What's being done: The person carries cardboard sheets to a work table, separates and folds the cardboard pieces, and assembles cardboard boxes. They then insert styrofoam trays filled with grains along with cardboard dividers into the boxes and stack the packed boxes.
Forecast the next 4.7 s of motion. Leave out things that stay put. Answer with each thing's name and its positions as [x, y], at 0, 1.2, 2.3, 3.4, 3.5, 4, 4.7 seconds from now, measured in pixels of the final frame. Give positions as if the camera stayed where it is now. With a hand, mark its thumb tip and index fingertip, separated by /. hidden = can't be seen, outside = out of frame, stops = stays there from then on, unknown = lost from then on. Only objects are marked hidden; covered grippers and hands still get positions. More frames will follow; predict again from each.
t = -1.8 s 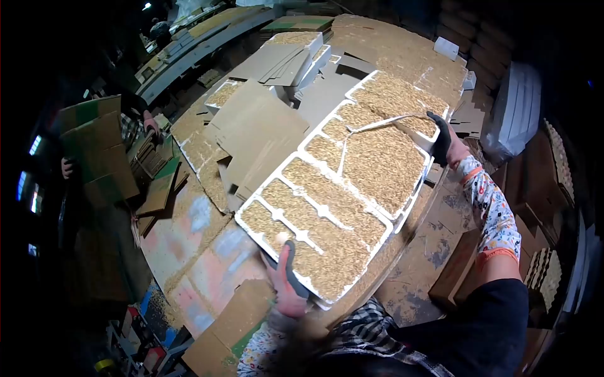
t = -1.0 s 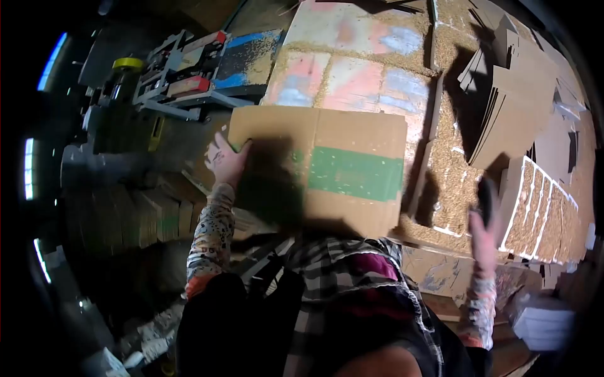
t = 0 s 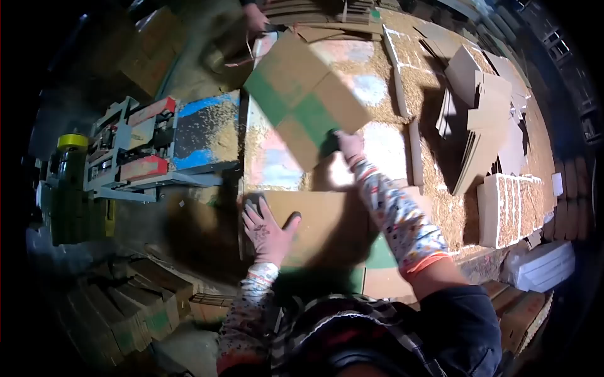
green and brown cardboard box: [304, 99] [406, 248] [403, 246] [383, 230] [378, 229] [408, 248] [393, 221]
white foam tray of grain: [505, 207] [505, 207] [505, 207] [502, 214] [502, 219] [437, 176] [397, 225]
left hand: [296, 218]/[259, 198] [281, 214]/[275, 179] [298, 256]/[291, 231] [331, 206]/[332, 173] [325, 202]/[321, 174] [361, 157]/[378, 159] [362, 186]/[359, 167]
right hand: [339, 134]/[340, 133] [522, 225]/[522, 203] [483, 235]/[468, 209] [493, 250]/[501, 240] [506, 256]/[504, 246] [524, 246]/[510, 225] [496, 219]/[513, 189]

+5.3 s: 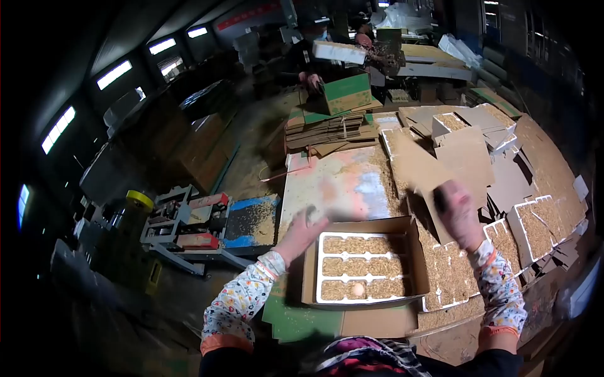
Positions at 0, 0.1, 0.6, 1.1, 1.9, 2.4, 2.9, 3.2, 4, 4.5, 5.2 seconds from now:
green and brown cardboard box: [363, 264] [358, 267] [363, 266] [355, 237] [303, 210] stops
green and brown cardboard box: [335, 319] [335, 319] [335, 319] [335, 319] [348, 285] [340, 231] [360, 261] [361, 280] [336, 279] [340, 264] [348, 261]
white foam tray of grain: [448, 275] [448, 275] [448, 275] [448, 275] [448, 275] [448, 275] [448, 275] [448, 275] [448, 275] [445, 261] [354, 259]
cardboard divider sheet: [422, 176] [366, 251] [359, 276] [329, 242] [304, 214] stops
left hand: [323, 223]/[314, 207] [323, 225]/[314, 203] [342, 279]/[351, 259] [303, 241]/[309, 240] [286, 239]/[271, 235] [250, 224]/[261, 220] [329, 274]/[298, 235] [324, 270]/[305, 254] [299, 250]/[301, 231] [288, 247]/[293, 234] [312, 233]/[309, 219]
right hand: [435, 208]/[439, 201] [378, 271]/[376, 266] [401, 261]/[393, 249] [400, 237]/[394, 236] [406, 244]/[416, 235] [432, 212]/[429, 202] [399, 233]/[397, 218] [383, 308]/[383, 271] [450, 297]/[464, 298] [460, 295]/[468, 278] [398, 246]/[413, 221]

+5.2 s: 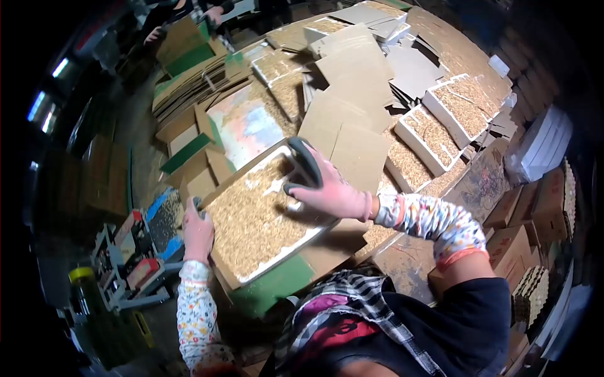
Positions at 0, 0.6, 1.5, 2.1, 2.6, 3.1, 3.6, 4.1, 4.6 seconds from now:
green and brown cardboard box: [264, 217] [270, 214] [267, 212] [246, 196] [192, 181] [185, 179] stops
green and brown cardboard box: [302, 264] [302, 264] [302, 264] [302, 264] [302, 264] [256, 204] [271, 201] [291, 214] [277, 220]
cardboard divider sheet: [359, 156] [359, 125] [258, 222] [227, 210] [176, 188] [182, 184] stops
left hand: [207, 212]/[197, 198] [212, 206]/[193, 194] [255, 242]/[246, 210] [191, 230]/[195, 221] [175, 240]/[179, 233] [160, 244]/[154, 242] [264, 275]/[264, 252] [225, 230]/[232, 219] [214, 257]/[205, 240]
right hand: [299, 183]/[306, 146] [377, 95]/[369, 81] [283, 205]/[267, 186] [289, 170]/[287, 168] [213, 172]/[214, 163] [331, 127]/[327, 120] [274, 164]/[291, 124] [315, 239]/[291, 192] [303, 187]/[305, 164]

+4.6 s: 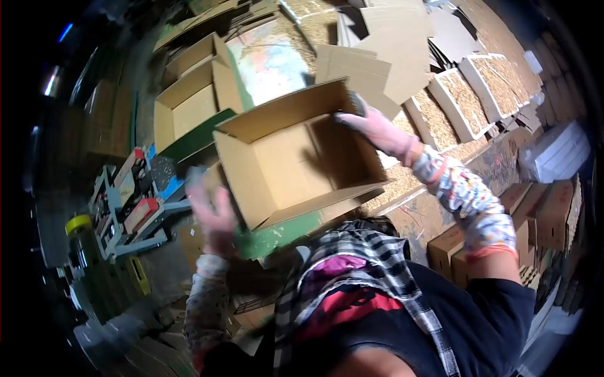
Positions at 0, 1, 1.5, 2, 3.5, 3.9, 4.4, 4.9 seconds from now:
green and brown cardboard box: [297, 156] [278, 163] [283, 150] [277, 152] [292, 150] [287, 150] [288, 137] [187, 101]
white foam tray of grain: [493, 87] [499, 79] [452, 81] [451, 64] hidden hidden hidden hidden
pale cardboard divider sheet: hidden hidden hidden hidden [291, 154] [285, 162] [288, 146] [175, 110]
left hand: [224, 191]/[215, 170] [216, 156]/[202, 130] [217, 146]/[200, 125] [214, 146]/[196, 127] [232, 132]/[205, 104] [259, 160]/[256, 135] [234, 158]/[236, 155] [168, 166]/[173, 156]
right hand: [344, 115]/[344, 93] [506, 96]/[499, 101] [457, 108]/[471, 99] [468, 96]/[464, 84] [338, 163]/[315, 157] [322, 131]/[306, 112] [331, 105]/[324, 104] [215, 69]/[219, 68]

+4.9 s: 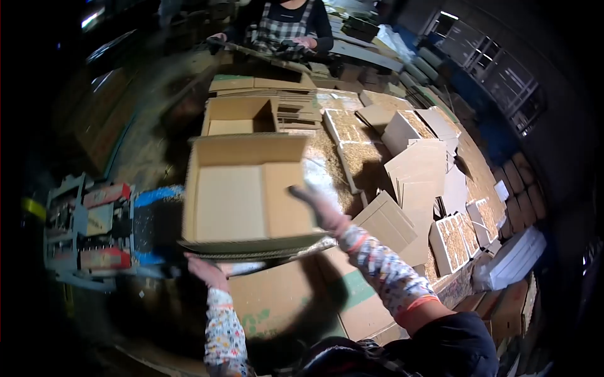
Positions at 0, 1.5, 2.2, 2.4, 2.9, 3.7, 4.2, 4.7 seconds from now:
green and brown cardboard box: [307, 297] [386, 337] [392, 315] [372, 313] [367, 296] [360, 305] [368, 293] [386, 307]
white foam tray of grain: [455, 242] [455, 242] [455, 242] [455, 242] [462, 244] [347, 289] [348, 293] [348, 293]
pale cardboard divider sheet: hidden hidden hidden hidden hidden hidden [430, 270] [425, 230]
left hand: [184, 251]/[190, 240] [348, 312]/[293, 294] [324, 304]/[300, 280] [323, 308]/[319, 288] [303, 297]/[296, 278] [297, 269]/[292, 258] [308, 277]/[300, 258] [327, 270]/[311, 250]
right hand: [309, 188]/[301, 184] [415, 303]/[410, 270] [397, 297]/[395, 268] [458, 261]/[453, 256] [469, 261]/[463, 256] [407, 291]/[401, 271] [431, 260]/[430, 239] [421, 245]/[422, 224]

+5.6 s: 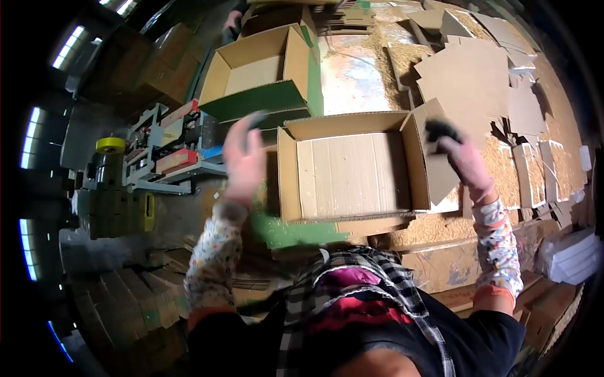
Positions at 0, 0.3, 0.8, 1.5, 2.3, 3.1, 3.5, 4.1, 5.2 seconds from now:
green and brown cardboard box: [351, 168] [341, 175] [312, 18] [240, 65] stops
green and brown cardboard box: [316, 229] [316, 229] [316, 229] [313, 140] [367, 175] [368, 185] [345, 173] [328, 180] [345, 174]
white foam tray of grain: [500, 174] [500, 174] [500, 174] [500, 174] [500, 174] [500, 174] [500, 174] [495, 190] [345, 174]
left hand: [278, 134]/[274, 113] [309, 162]/[305, 163] [206, 117]/[220, 113] [215, 150]/[212, 142] [351, 238]/[332, 224] [308, 207]/[307, 183] [291, 170]/[283, 145] [296, 144]/[287, 128] [292, 139]/[281, 125]
right hand: [433, 140]/[427, 122] [384, 162]/[382, 145] [376, 45]/[388, 35] [444, 94]/[440, 85] [384, 139]/[430, 103] [452, 176]/[429, 156] [403, 161]/[406, 142] [493, 221]/[502, 212] [436, 210]/[463, 175]

